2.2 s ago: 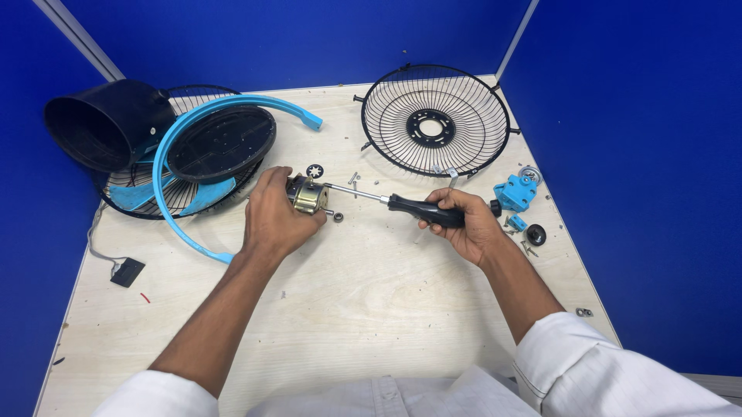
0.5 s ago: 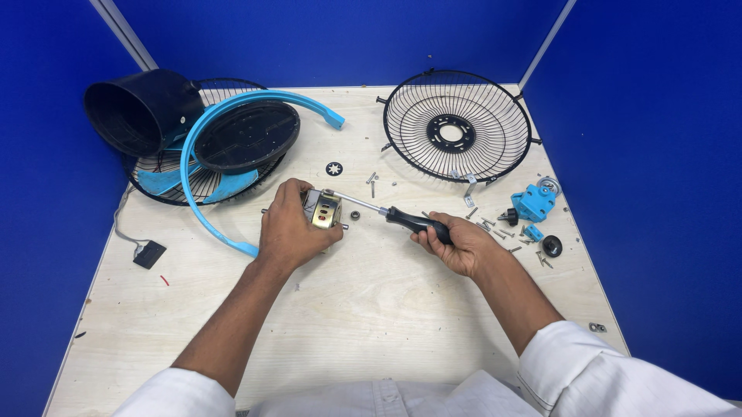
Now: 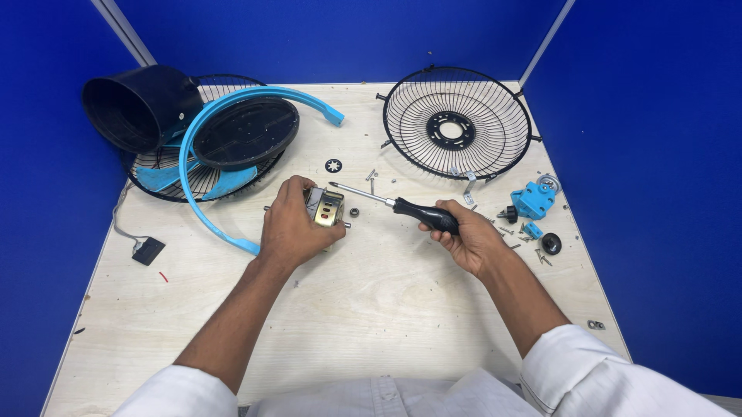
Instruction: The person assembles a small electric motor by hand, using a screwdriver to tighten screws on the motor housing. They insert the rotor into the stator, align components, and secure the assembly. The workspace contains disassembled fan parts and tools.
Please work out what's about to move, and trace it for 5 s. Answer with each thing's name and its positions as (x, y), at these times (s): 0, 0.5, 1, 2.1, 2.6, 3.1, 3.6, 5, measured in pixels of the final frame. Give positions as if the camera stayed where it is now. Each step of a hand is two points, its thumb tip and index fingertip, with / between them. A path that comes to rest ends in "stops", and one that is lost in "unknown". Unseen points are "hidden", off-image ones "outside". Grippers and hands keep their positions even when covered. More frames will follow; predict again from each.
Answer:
brass perforated motor cover: (306, 202) (307, 201) (304, 201) (304, 203) (294, 222) stops
stator with red windings: (314, 203) (314, 203) (312, 202) (314, 206) (310, 220) stops
left hand: (341, 235)/(306, 190) (341, 233)/(306, 190) (338, 232)/(304, 189) (346, 223)/(308, 196) (300, 190)/(305, 190) (300, 184)/(305, 188) (300, 189)/(305, 192) (299, 192)/(304, 193)
right hand: (446, 202)/(436, 207) (441, 207)/(430, 213) (430, 208)/(420, 213) (458, 175)/(436, 189) (432, 201)/(437, 187) (444, 175)/(429, 195) (438, 197)/(441, 177) (453, 166)/(439, 180)

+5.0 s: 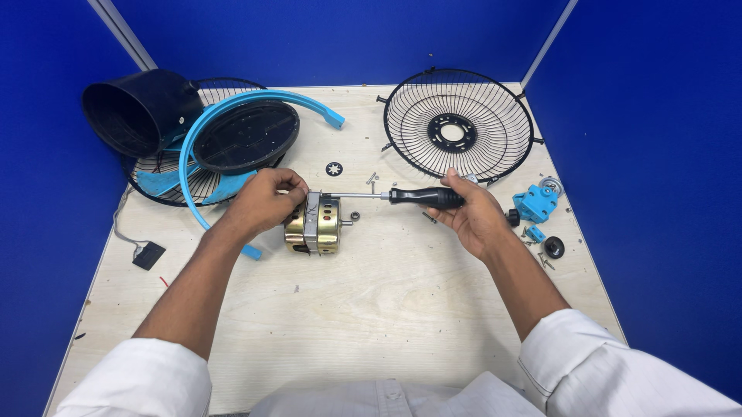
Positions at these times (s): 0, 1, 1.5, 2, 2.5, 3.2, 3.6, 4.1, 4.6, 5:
right hand: (452, 169)/(439, 183) (435, 191)/(431, 188) (455, 171)/(439, 185) (438, 190)/(439, 186) (434, 188)/(434, 202) (435, 191)/(436, 192) (458, 169)/(440, 187) (438, 187)/(438, 178) (432, 200)/(436, 182) (433, 203)/(434, 187)

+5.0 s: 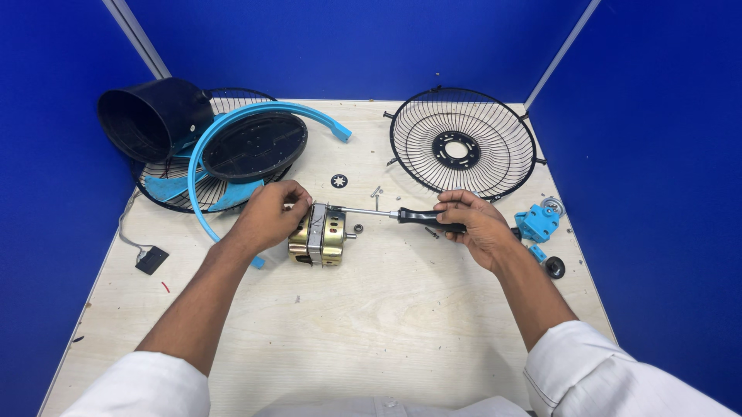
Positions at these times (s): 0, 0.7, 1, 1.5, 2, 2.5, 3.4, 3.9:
black-handled screwdriver: (405, 215) (404, 215) (407, 215) (407, 216) (413, 216) (475, 208) (505, 201) (494, 204)
dark motor screw: (334, 207) (328, 205) (328, 205) (336, 206) (344, 206) (389, 200) hidden hidden
left hand: (306, 202)/(309, 205) (302, 202)/(308, 199) (293, 194)/(301, 193) (334, 197)/(339, 192) (337, 209)/(347, 199) (399, 194)/(399, 182) (430, 226)/(431, 212) (417, 215)/(416, 216)
right hand: (438, 216)/(440, 200) (437, 214)/(437, 204) (440, 214)/(439, 205) (441, 214)/(440, 206) (447, 216)/(448, 207) (512, 213)/(517, 213) (542, 212)/(546, 213) (531, 212)/(535, 213)

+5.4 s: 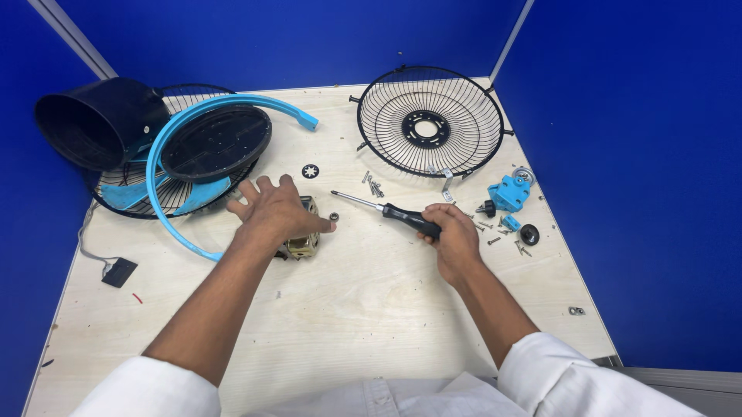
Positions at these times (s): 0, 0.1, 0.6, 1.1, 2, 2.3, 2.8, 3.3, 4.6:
black-handled screwdriver: (390, 211) (380, 206) (350, 214) (326, 192) stops
brass perforated motor cover: (279, 248) (277, 253) (278, 230) (279, 197) (314, 210) (291, 165) (268, 229) (236, 251) (236, 251)
brass slotted motor cover: (304, 234) (301, 237) (291, 233) (309, 226) (345, 251) (357, 253) (362, 248) (359, 243) (342, 258)
stator with red windings: (286, 247) (283, 251) (265, 213) (288, 211) (332, 235) (337, 232) (343, 229) (343, 221) (276, 198)
rotor with steel shaft: hidden hidden (315, 229) (336, 239) (304, 201) (326, 213) (335, 209) (324, 198) (302, 191)
left hand: (333, 229)/(290, 189) (329, 233)/(280, 189) (309, 243)/(254, 193) (321, 250)/(291, 157) (347, 240)/(316, 169) (302, 171)/(280, 131) (301, 247)/(257, 210) (330, 209)/(332, 199) (259, 183)/(284, 188)
right hand: (428, 213)/(426, 211) (416, 211)/(413, 210) (368, 240)/(380, 225) (326, 203)/(309, 220) (364, 218)/(323, 217) (375, 219)/(329, 218) (382, 215)/(337, 212) (373, 207)/(335, 208) (342, 297)/(350, 225)

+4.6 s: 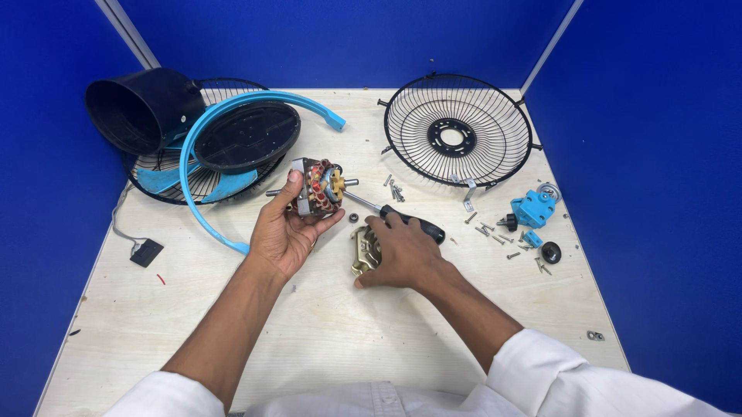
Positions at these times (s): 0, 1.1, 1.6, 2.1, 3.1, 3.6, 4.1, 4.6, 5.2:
brass slotted motor cover: (368, 251) (384, 262) stops
stator with red windings: (311, 188) (358, 187) (324, 164) (340, 196) (387, 233) stops
rotor with steel shaft: (330, 184) (350, 186) (377, 203) (406, 194) (412, 190) (381, 194) (392, 197) (446, 202) (432, 200)
tan star-shaped washer: hidden (353, 189) (367, 199) (400, 189) (406, 185) (367, 189) (363, 188) (344, 206) hidden
left hand: (293, 172)/(315, 179) (381, 204)/(348, 165) (321, 157)/(307, 145) (349, 190)/(327, 182) (409, 244)/(376, 197) (370, 202)/(364, 187) (364, 194)/(362, 182) (346, 213)/(345, 196) (352, 215)/(355, 186)
right hand: (361, 292)/(374, 222) (386, 210)/(379, 201) (397, 205)/(385, 207) (423, 199)/(411, 195) (433, 189)/(420, 193) (396, 199)/(388, 184) (395, 202)/(392, 185) (454, 200)/(447, 194) (441, 198)/(433, 194)

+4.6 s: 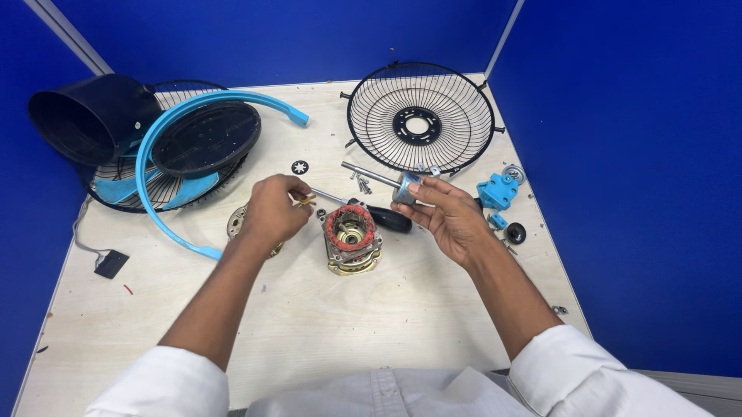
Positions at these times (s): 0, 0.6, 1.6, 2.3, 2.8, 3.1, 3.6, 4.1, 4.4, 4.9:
stator with red windings: (350, 231) (350, 231) (350, 231) (350, 231) (354, 222) (342, 217) (296, 181) (282, 187) (274, 181) (280, 186)
rotor with steel shaft: (407, 189) (393, 188) (307, 193) (343, 193) (389, 188) (395, 187) (354, 184) (349, 205) (353, 214) (306, 196)
tan star-shaped washer: (307, 202) hidden (305, 230) stops
left hand: (311, 208)/(309, 191) (315, 209)/(317, 180) (307, 194)/(297, 177) (350, 197)/(330, 179) (369, 256)/(348, 186) (357, 248)/(345, 197) (293, 164)/(304, 165) (281, 181)/(292, 168) (268, 165)/(277, 159) (296, 187)/(272, 167)
right hand: (414, 186)/(409, 181) (401, 185)/(394, 182) (388, 221)/(385, 218) (380, 211)/(375, 184) (394, 194)/(388, 176) (405, 187)/(398, 175) (357, 186)/(347, 176) (357, 197)/(340, 194) (358, 200)/(338, 211) (292, 209)/(310, 186)

